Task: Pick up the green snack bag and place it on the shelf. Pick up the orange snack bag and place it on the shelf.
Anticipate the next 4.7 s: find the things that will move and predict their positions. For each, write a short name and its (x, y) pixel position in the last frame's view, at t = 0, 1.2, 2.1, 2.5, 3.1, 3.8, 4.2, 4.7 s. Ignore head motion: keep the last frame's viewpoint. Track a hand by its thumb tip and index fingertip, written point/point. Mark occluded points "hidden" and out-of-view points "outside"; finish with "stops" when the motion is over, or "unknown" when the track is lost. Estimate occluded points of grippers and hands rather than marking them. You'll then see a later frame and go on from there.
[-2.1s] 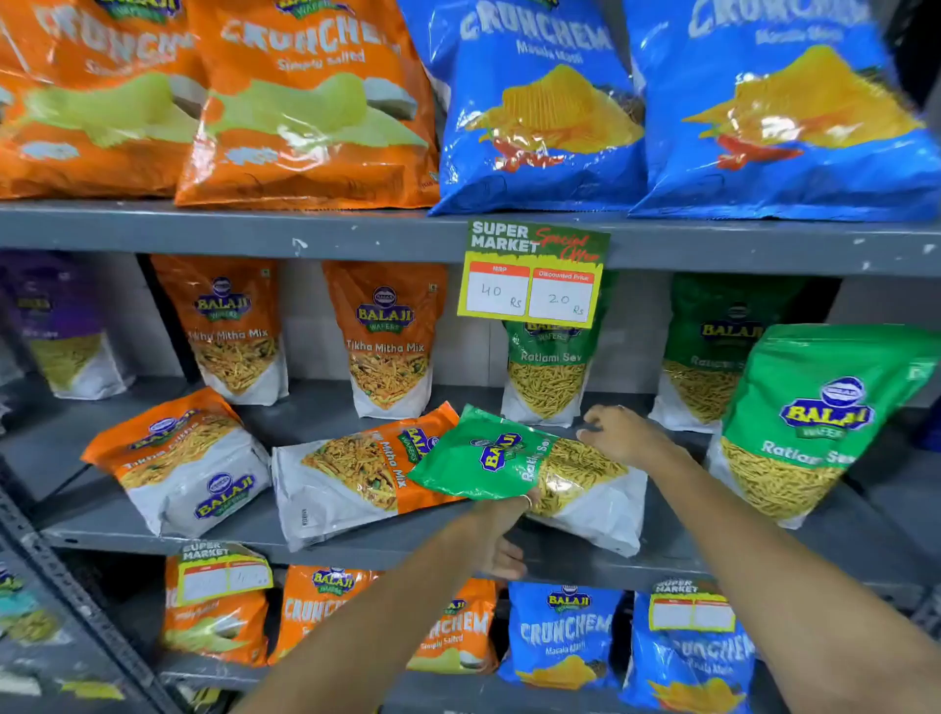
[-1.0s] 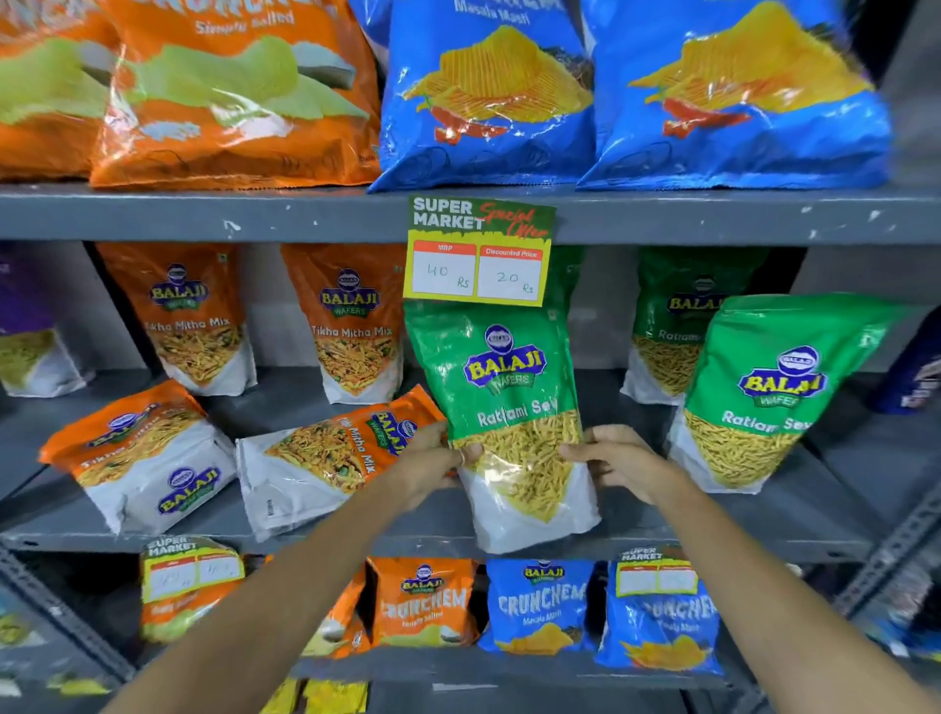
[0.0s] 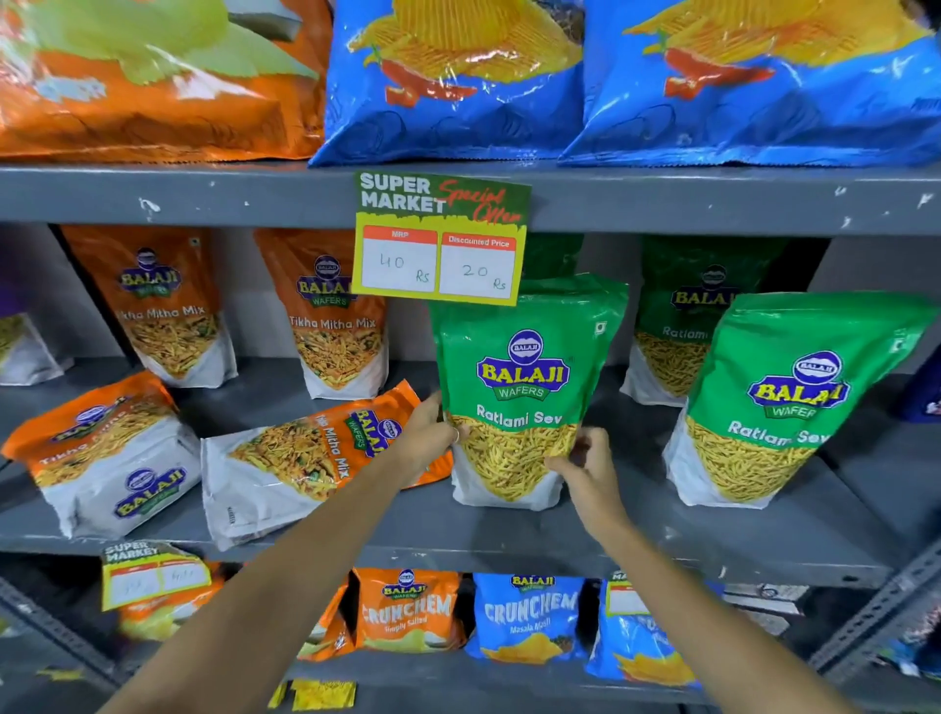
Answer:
green Ratlami Sev snack bag: (518, 397) (554, 395) stops
orange Tikha Mitha Mix snack bag: (321, 459) (307, 465) (282, 412) (302, 398) (283, 391) stops
orange Tikha Mitha Mix snack bag: (106, 455) (106, 455) (106, 455) (106, 455) (93, 450) (111, 452) (112, 452) (34, 411)
left hand: (459, 431)/(465, 395) (276, 454)/(237, 446) (248, 481)/(247, 452) (273, 452)/(270, 422) (145, 461)/(143, 434) (60, 465)/(53, 473) (94, 478)/(94, 488) (4, 487)/outside
right hand: (551, 462)/(571, 448) (299, 491)/(328, 496) (313, 467)/(324, 446) (334, 439)/(355, 416) (305, 442)/(317, 429) (142, 427)/(170, 415) (151, 435)/(170, 446) (80, 492)/(100, 467)

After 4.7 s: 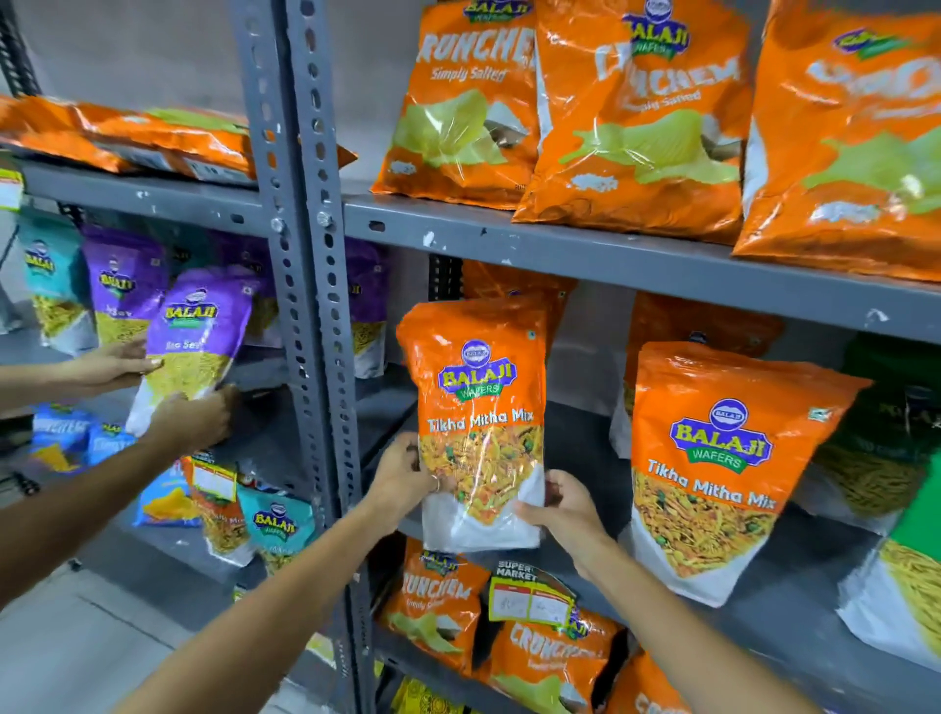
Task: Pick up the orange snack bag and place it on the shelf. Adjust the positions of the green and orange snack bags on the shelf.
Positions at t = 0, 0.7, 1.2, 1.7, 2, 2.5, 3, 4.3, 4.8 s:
green Ratlami Sev snack bag: (904, 577) (904, 577) (904, 577) (904, 577) (904, 577) (904, 577) (904, 577) outside outside
orange Tikha Mitha Mix snack bag: (720, 468) (720, 468) (720, 468) (720, 468) (720, 468) (692, 457) (827, 463) (685, 446) (685, 446)
orange Tikha Mitha Mix snack bag: (478, 424) (492, 414) (479, 395) stops
left hand: (454, 485)/(434, 450) (446, 464)/(440, 439) (438, 447)/(435, 439) (506, 493)/(498, 501) (612, 564)/(602, 540) (623, 544)/(607, 530) (738, 570)/(718, 537) (889, 633)/(856, 575) (680, 548)/(653, 537)
right hand: (511, 509)/(524, 489) (495, 503)/(518, 488) (483, 476)/(504, 464) (625, 507)/(627, 501) (707, 553)/(732, 546) (689, 577)/(715, 547) (825, 608)/(858, 580) outside (830, 630)/(834, 622)

